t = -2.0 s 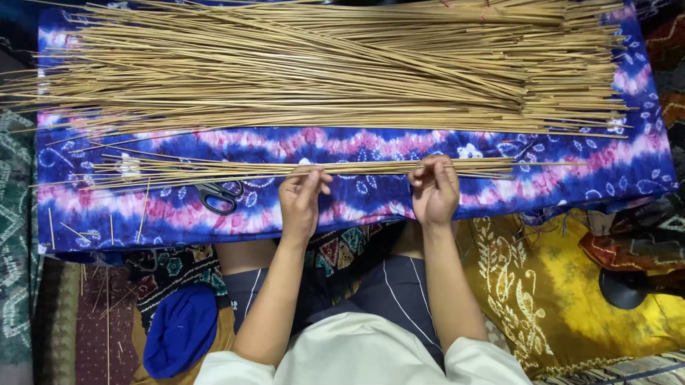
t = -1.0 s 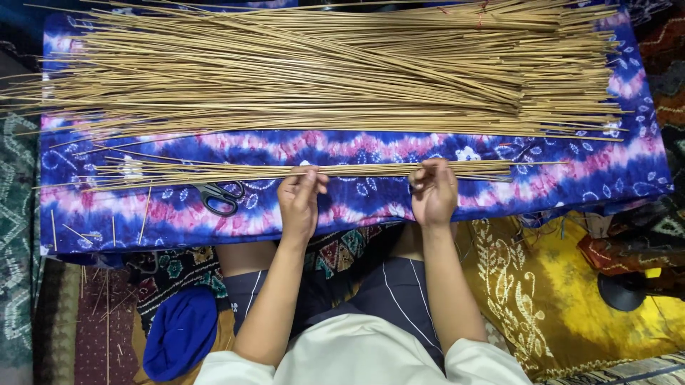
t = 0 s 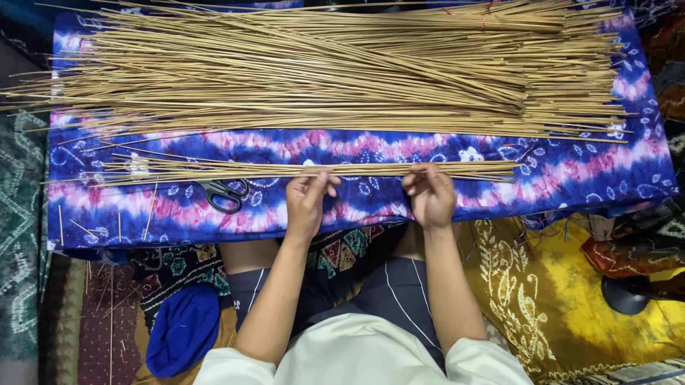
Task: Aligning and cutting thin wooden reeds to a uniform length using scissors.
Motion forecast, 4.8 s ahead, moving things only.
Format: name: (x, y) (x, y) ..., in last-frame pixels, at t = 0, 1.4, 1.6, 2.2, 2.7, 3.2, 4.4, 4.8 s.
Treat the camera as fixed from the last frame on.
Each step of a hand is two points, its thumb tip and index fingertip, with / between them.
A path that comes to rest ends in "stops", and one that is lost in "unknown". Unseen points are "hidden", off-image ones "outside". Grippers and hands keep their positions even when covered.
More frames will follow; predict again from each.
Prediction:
single thin wooden reed: (273, 176) (268, 186) (268, 183) (268, 179) (287, 183) (300, 177) (287, 193) (297, 192)
left hand: (324, 173)/(331, 169) (311, 168)/(328, 175) (313, 170)/(325, 176) (302, 170)/(321, 180) (330, 175)/(337, 177) (317, 171)/(324, 170) (339, 181)/(321, 189) (340, 182)/(322, 188)
right hand: (431, 167)/(412, 166) (426, 168)/(412, 168) (430, 167)/(417, 167) (423, 171)/(412, 174) (421, 170)/(411, 172) (442, 163)/(429, 164) stops

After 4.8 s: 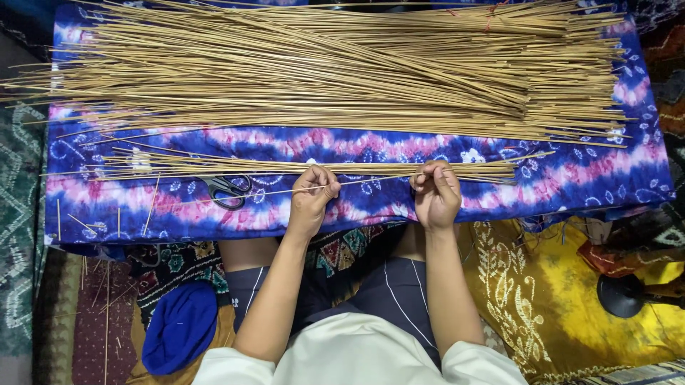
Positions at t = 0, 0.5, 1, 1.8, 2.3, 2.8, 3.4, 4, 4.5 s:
single thin wooden reed: (298, 190) (307, 193) (307, 195) stops
left hand: (342, 181)/(323, 186) (349, 186)/(333, 189) (349, 187)/(337, 190) (349, 186)/(338, 188) (348, 186)/(336, 190) (349, 189)/(336, 192) (351, 189)/(336, 192) (347, 186)/(337, 190) (352, 190)/(345, 193)
right hand: (440, 168)/(428, 170) (429, 172)/(415, 175) (430, 172)/(417, 175) (430, 173)/(417, 176) (429, 171)/(417, 174) stops

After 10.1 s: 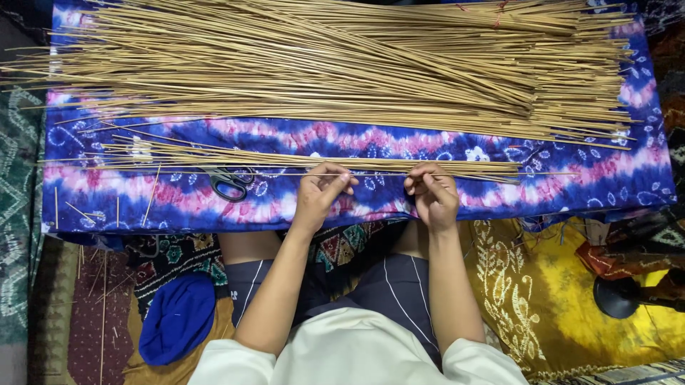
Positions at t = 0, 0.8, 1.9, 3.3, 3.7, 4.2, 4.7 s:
single thin wooden reed: (316, 174) (311, 179) (288, 167) (288, 159) (301, 159) (290, 174) (286, 150)
left hand: (347, 176)/(349, 173) (338, 171)/(333, 176) (324, 164)/(331, 162) (316, 161)/(326, 158) (317, 161)/(330, 156) (324, 165)/(336, 161) (318, 142)/(330, 142)
right hand: (428, 175)/(414, 174) (423, 176)/(408, 176) (427, 172)/(412, 170) (430, 167)/(418, 166) (428, 167)/(415, 166) (419, 145)/(406, 146) (421, 135)/(407, 137)

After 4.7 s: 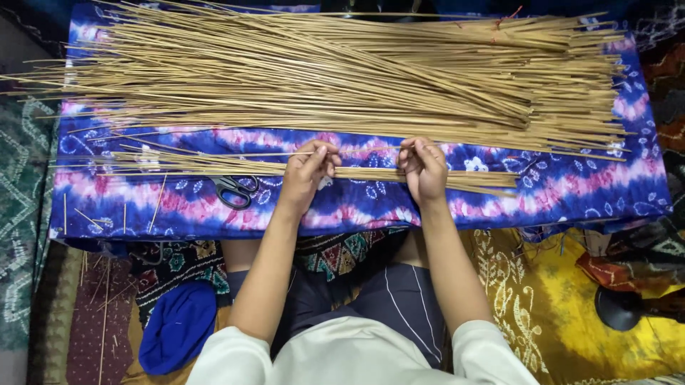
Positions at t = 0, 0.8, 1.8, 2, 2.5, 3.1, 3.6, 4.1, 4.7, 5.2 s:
single thin wooden reed: (291, 154) (291, 145) (293, 148) (292, 153) (293, 149) (307, 152) (324, 153) (300, 154) (299, 171) (300, 167)
left hand: (322, 146)/(334, 147) (316, 144)/(322, 142) (315, 146)/(325, 142) (316, 149)/(327, 147) (319, 148)/(329, 147) (324, 150)/(334, 147) (320, 148)/(330, 146) (325, 151)/(333, 149) (309, 167)/(318, 165) (310, 162)/(324, 162)
right hand: (420, 141)/(407, 143) (429, 139)/(413, 138) (422, 141)/(410, 140) (427, 147)/(415, 145) (424, 156)/(412, 154) (438, 154)/(425, 150) (453, 152)/(435, 150) (428, 155)/(412, 156) (426, 161)/(411, 161) (432, 162)/(418, 161)

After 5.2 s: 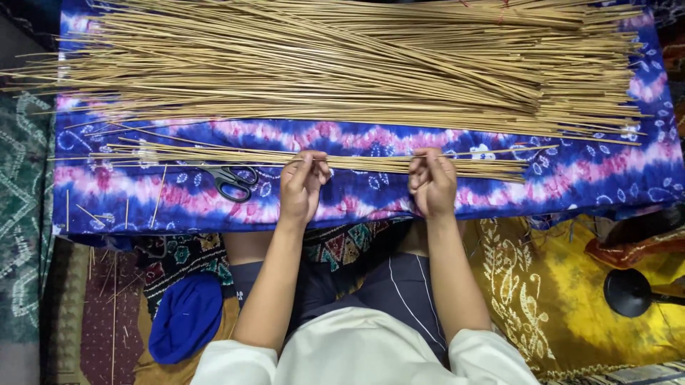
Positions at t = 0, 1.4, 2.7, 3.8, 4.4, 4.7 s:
single thin wooden reed: (298, 160) (287, 162) (288, 159) (249, 164) (234, 166) (234, 166)
left hand: (307, 155)/(322, 155) (315, 155)/(332, 157) (308, 154)/(323, 151) (328, 160)/(338, 157) (319, 158)/(330, 155) (323, 158)/(332, 157)
right hand: (434, 152)/(419, 151) (427, 154)/(409, 154) (437, 152)/(423, 150) (421, 156)/(407, 156) (430, 154)/(414, 154) (428, 153)/(412, 154)

